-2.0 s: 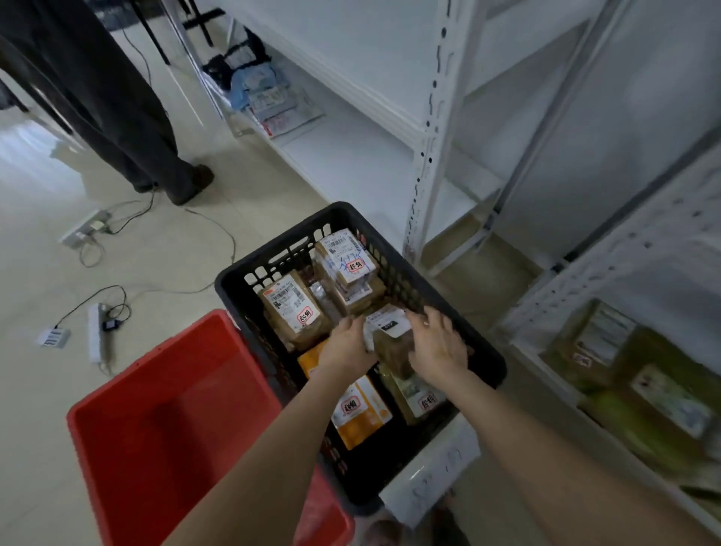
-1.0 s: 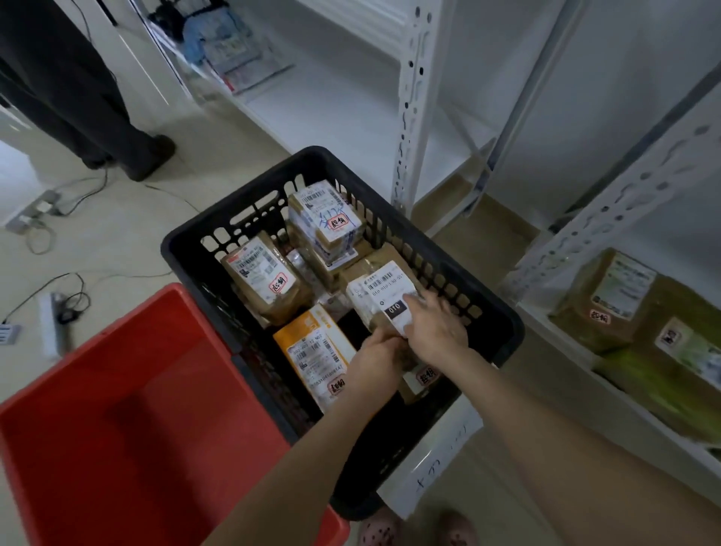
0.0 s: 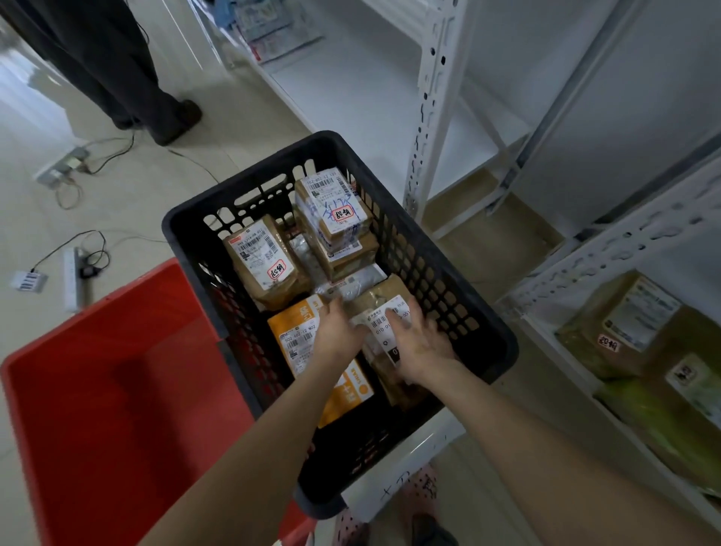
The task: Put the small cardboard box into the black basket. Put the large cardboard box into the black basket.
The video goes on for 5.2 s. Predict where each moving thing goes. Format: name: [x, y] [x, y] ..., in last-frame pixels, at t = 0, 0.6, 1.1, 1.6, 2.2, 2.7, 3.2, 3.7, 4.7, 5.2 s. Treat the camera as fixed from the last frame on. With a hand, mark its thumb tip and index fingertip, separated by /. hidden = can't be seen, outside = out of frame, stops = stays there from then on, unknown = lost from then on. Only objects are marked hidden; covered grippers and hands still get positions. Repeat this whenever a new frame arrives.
small taped cardboard box with 010 label: [385, 321] [390, 327] [466, 522] [466, 522] hidden hidden hidden hidden hidden hidden
left hand: [364, 323]/[341, 294] [371, 346]/[349, 289] [464, 382]/[477, 269] unknown
right hand: [400, 368]/[389, 308] [403, 364]/[408, 296] [509, 407]/[572, 308] unknown

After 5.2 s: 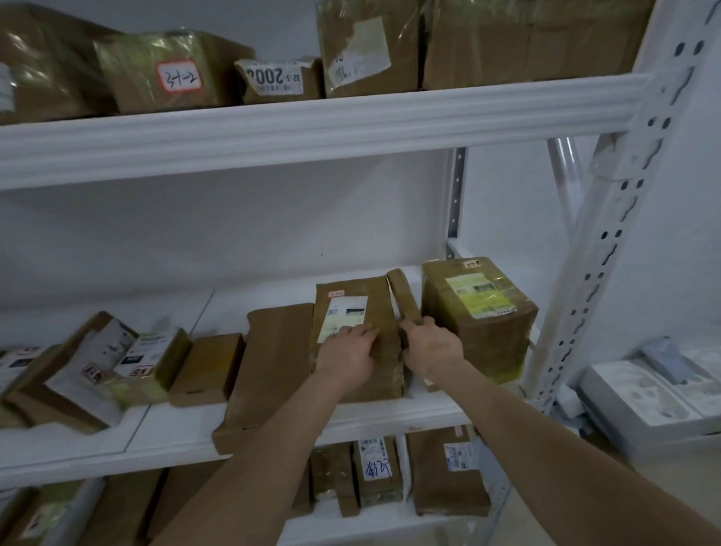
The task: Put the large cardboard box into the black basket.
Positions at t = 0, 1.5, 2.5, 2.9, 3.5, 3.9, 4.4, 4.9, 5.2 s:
thin flat cardboard box with blue-marked label: [410, 321] [389, 261] [414, 326] [432, 328] stops
large flat cardboard box with 010 label: [270, 371] [270, 371] [270, 371] [270, 371] [270, 371] [278, 371] [279, 403] [263, 441] [250, 396]
left hand: [366, 349]/[377, 322] [352, 307]/[337, 286] [353, 332]/[342, 307] [346, 344]/[331, 321] [337, 371]/[322, 333] [260, 375]/[240, 357] [256, 423]/[228, 423] [223, 506]/[211, 485] [172, 439]/[183, 437]
right hand: [406, 346]/[402, 324] [424, 271]/[439, 260] [405, 328]/[402, 307] [371, 356]/[364, 325] [363, 359]/[371, 328] [275, 401]/[279, 357] [273, 459]/[309, 387] [269, 491]/[310, 434] [261, 459]/[295, 410]

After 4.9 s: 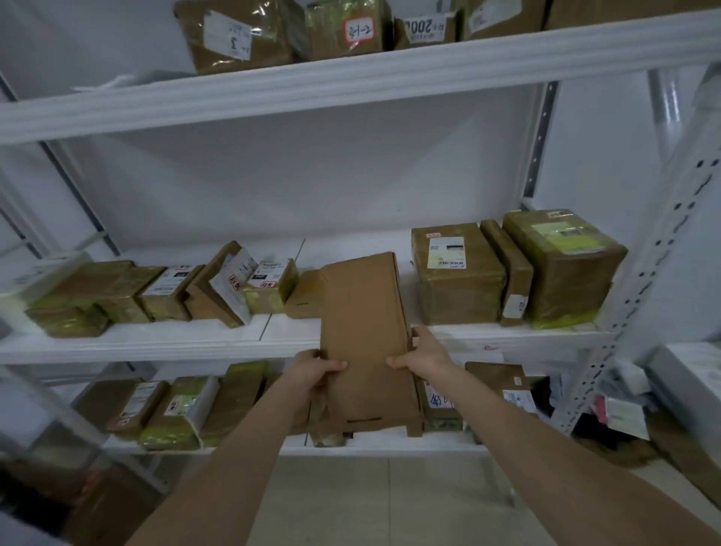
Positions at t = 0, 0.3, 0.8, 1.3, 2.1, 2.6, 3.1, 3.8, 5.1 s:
large flat cardboard box with 010 label: [365, 340] [356, 301] [305, 285] [325, 280] [333, 253] [329, 305] [337, 319] [309, 378] outside
left hand: [350, 366]/[334, 358] [320, 310]/[320, 316] [227, 256]/[270, 282] [279, 309]/[294, 292] [324, 300]/[323, 300] [251, 260]/[249, 263] [302, 321]/[291, 297] [269, 408]/[261, 363] outside
right hand: [384, 359]/[408, 332] [383, 331]/[403, 306] [379, 314]/[381, 284] [373, 281]/[380, 299] [331, 295]/[348, 280] [352, 278]/[386, 243] [365, 310]/[365, 301] [316, 376]/[336, 347] outside

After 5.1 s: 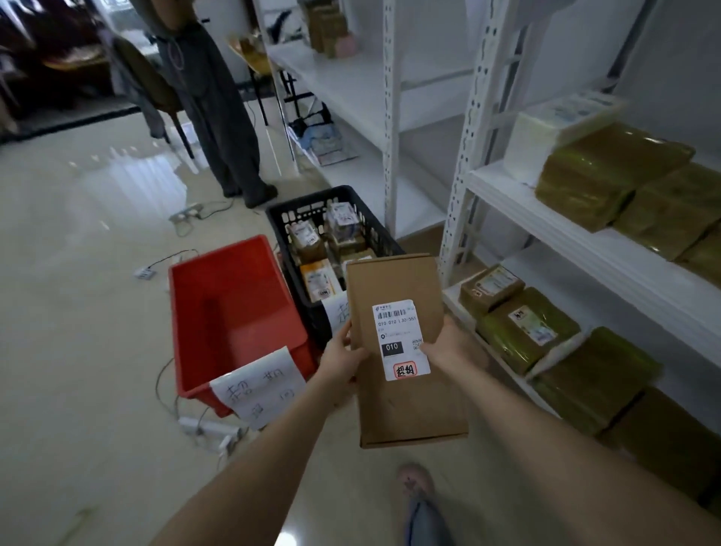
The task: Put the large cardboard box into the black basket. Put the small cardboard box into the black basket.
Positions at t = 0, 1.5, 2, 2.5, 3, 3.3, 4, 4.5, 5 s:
large flat cardboard box with 010 label: [403, 349] [320, 237] [320, 244] stops
left hand: [368, 353]/[352, 317] [316, 251]/[312, 260] [325, 275]/[317, 257] [330, 288]/[326, 263] [343, 271]/[348, 254] [342, 289]/[336, 259] [337, 280]/[333, 250] [376, 261]/[388, 233] [487, 288]/[526, 255]
right hand: [424, 341]/[448, 314] [345, 248]/[346, 250] [334, 265]/[339, 244] [336, 275]/[342, 255] [375, 267]/[369, 251] [356, 277]/[353, 255] [358, 269]/[363, 247] [396, 258]/[413, 239] [515, 303]/[564, 286]

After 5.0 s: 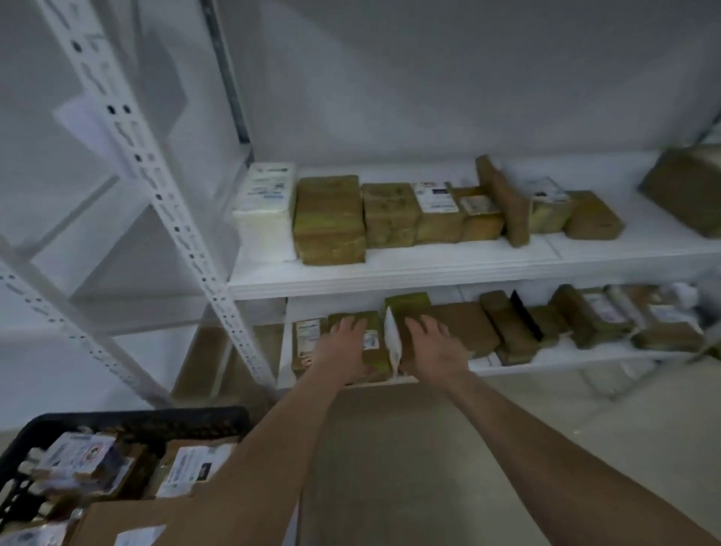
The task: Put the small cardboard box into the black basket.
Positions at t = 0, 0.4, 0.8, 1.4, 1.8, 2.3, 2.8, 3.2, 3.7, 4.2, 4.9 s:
small cardboard box with orange tape: [590, 215] [590, 215] [590, 215] [602, 207] [630, 217] [647, 200] [627, 190] [631, 205] [638, 208] stops
small yellow-taped box with 060 label: [544, 204] [544, 204] [544, 204] [544, 204] [544, 204] [544, 204] [544, 204] [544, 204] [542, 197] [540, 205] [593, 203]
left hand: [372, 368]/[363, 316] [552, 337]/[534, 279] [653, 269]/[624, 239] [624, 214]/[592, 205] [652, 217]/[627, 217] [648, 193]/[660, 165] [662, 196]/[630, 190] [655, 213]/[630, 209] [607, 192]/[595, 173] [565, 198]/[548, 198] [633, 213]/[602, 196]
right hand: [402, 359]/[408, 315] [571, 331]/[581, 287] [655, 277]/[671, 246] [641, 207]/[636, 214] [675, 218]/[663, 217] [716, 192]/[694, 192] [686, 195]/[675, 183] [668, 225]/[652, 205] [639, 210]/[627, 186] [591, 194]/[576, 194] [653, 215]/[636, 193]

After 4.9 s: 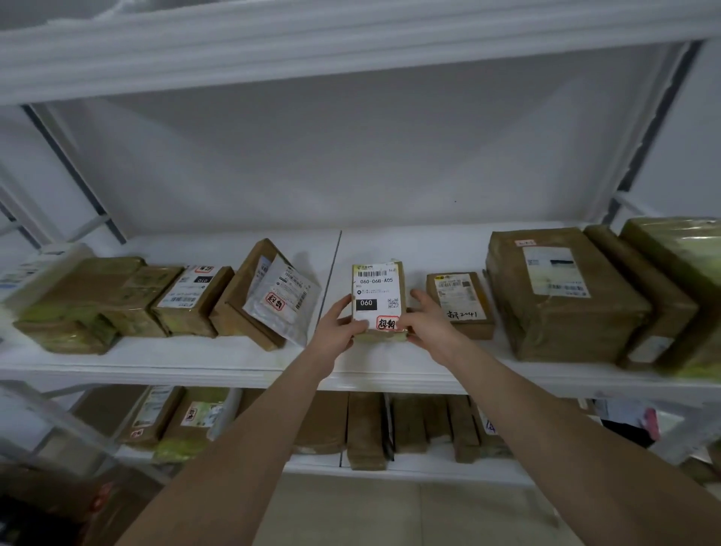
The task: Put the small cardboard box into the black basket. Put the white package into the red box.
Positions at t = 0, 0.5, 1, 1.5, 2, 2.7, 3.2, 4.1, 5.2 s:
small yellow-taped box with 060 label: [379, 299] [335, 359] [198, 482] outside outside outside outside outside hidden
left hand: [368, 326]/[354, 298] [325, 385]/[306, 349] [194, 526]/[170, 478] outside outside outside outside outside [220, 375]/[207, 320]
right hand: [396, 330]/[408, 295] [354, 377]/[355, 331] [225, 482]/[225, 436] outside outside outside outside outside [234, 422]/[271, 380]

